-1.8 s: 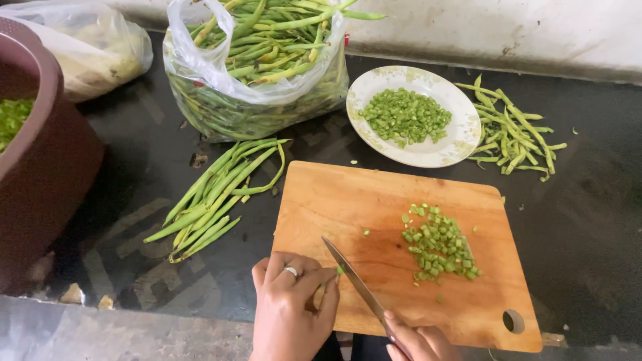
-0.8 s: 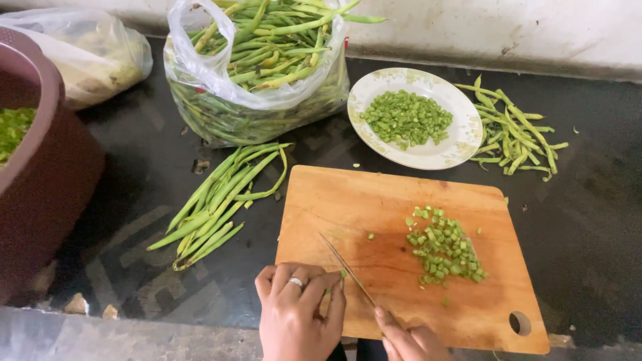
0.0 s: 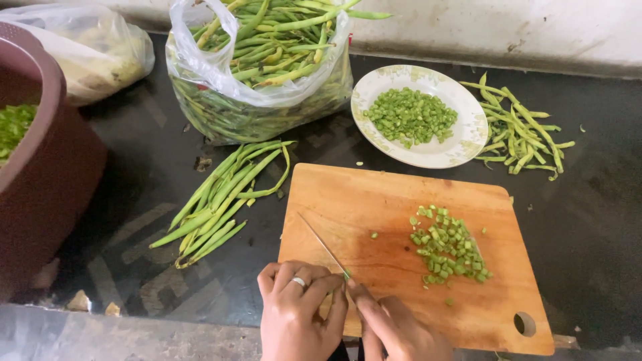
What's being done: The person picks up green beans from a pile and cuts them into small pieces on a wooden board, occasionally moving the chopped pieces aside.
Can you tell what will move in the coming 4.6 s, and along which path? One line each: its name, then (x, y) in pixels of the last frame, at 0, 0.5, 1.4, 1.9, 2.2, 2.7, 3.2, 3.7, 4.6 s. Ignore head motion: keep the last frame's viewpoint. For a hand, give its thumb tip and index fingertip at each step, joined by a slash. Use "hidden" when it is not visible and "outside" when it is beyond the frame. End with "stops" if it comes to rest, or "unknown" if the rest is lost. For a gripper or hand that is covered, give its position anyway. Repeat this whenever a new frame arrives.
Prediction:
kitchen knife with brown handle: (339, 265) (368, 279) (328, 265) (379, 297) (376, 304) (409, 276) (464, 292) (628, 72) (590, 183)
short green bean piece: (344, 278) (335, 284) (339, 278) (329, 287) (336, 281) (351, 283) hidden hidden hidden
curved green bean: (283, 178) (283, 178) (283, 178) (283, 178) (283, 178) (283, 178) (283, 178) (283, 178) (246, 133)
left hand: (339, 289)/(338, 282) (338, 287)/(335, 276) (333, 292)/(332, 287) (327, 288)/(323, 289) (330, 286)/(327, 283) (345, 288)/(342, 282) (451, 342)/(438, 332) (388, 321)/(352, 271) (240, 152)/(242, 148)
right hand: (377, 319)/(356, 284) (399, 327)/(397, 297) (375, 323)/(350, 289) (419, 338)/(424, 314) (418, 347)/(417, 330) (430, 326)/(428, 288) (456, 340)/(452, 321) (607, 154)/(589, 176) (567, 212)/(561, 206)

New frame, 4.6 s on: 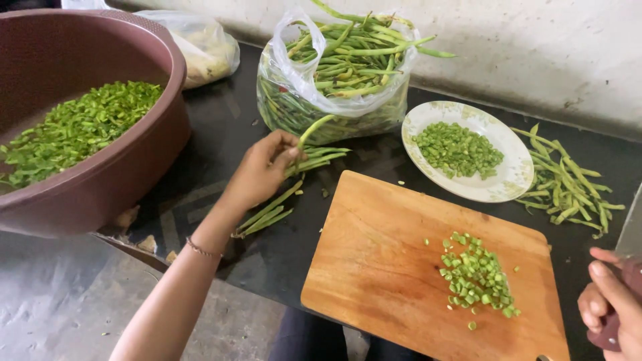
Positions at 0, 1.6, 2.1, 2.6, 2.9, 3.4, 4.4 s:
kitchen knife with brown handle: (630, 246) hidden (387, 280) (402, 302) (390, 307) (381, 293) (352, 244)
curved green bean: (304, 137) (386, 273) (368, 269) (358, 281) (354, 283) (352, 303) (344, 307)
left hand: (297, 152)/(298, 149) (371, 286)/(372, 283) (367, 277)/(372, 258) (359, 285)/(361, 271) (358, 286)/(359, 275) (361, 300)/(361, 289) (356, 302)/(354, 297)

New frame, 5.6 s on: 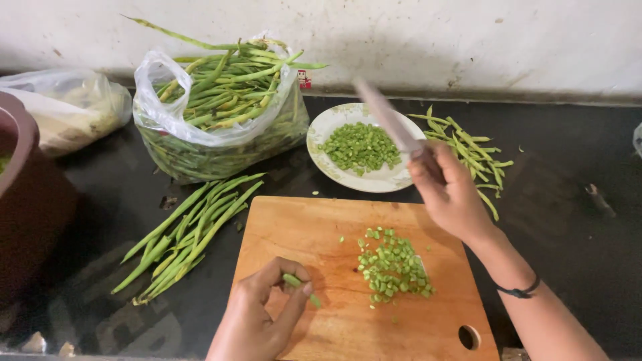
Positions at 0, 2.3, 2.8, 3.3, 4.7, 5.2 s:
kitchen knife with brown handle: (395, 128) hidden hidden (344, 302) (337, 307) (346, 309)
curved green bean: (302, 289) (305, 312) (306, 308) (305, 308) (300, 317) (303, 313)
left hand: (301, 289)/(299, 278) (315, 302)/(313, 300) (316, 296)/(312, 297) (316, 300)/(313, 298) (313, 306)/(305, 309) (315, 307)/(306, 308)

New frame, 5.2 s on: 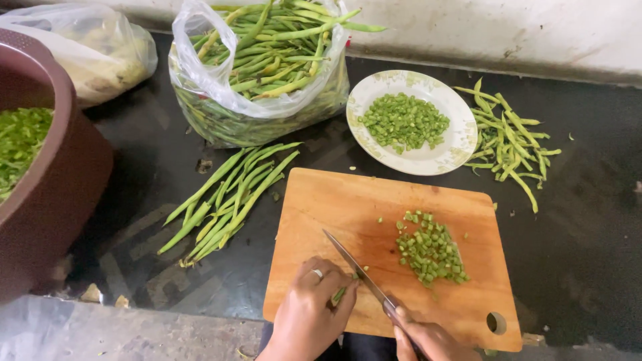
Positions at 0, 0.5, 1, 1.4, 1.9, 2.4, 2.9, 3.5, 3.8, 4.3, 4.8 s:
kitchen knife with brown handle: (368, 282) (375, 295) (390, 275) (374, 292) (357, 275) (357, 270) (353, 273) (371, 290) (365, 281) (349, 264) (384, 280)
curved green bean: (341, 292) (344, 291) (344, 290) (344, 284) (340, 291) (341, 290) (335, 295) (347, 274) (347, 276) (346, 275) (335, 279)
left hand: (353, 287)/(345, 288) (356, 286)/(348, 283) (354, 283)/(352, 279) (352, 283)/(351, 274) (352, 285)/(350, 282) (351, 286)/(347, 285) (345, 282)/(341, 279) (345, 285)/(345, 281) (343, 290)/(347, 283) (341, 291)/(345, 284) (340, 284)/(339, 273)
right hand: (402, 327)/(392, 309) (419, 347)/(407, 330) (411, 325)/(412, 305) (403, 341)/(407, 322) (384, 323)/(383, 307) (383, 314)/(383, 297) (378, 318)/(374, 299) (404, 341)/(401, 325) (392, 328)/(396, 318) (371, 308)/(371, 293) (417, 332)/(413, 317)

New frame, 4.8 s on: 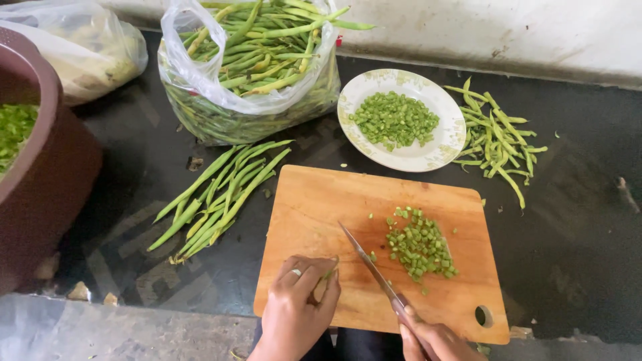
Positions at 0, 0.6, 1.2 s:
kitchen knife with brown handle: (377, 274) (357, 287) (329, 257)
right hand: (410, 324)/(405, 310) (392, 328)/(389, 304) (359, 308)/(358, 298)

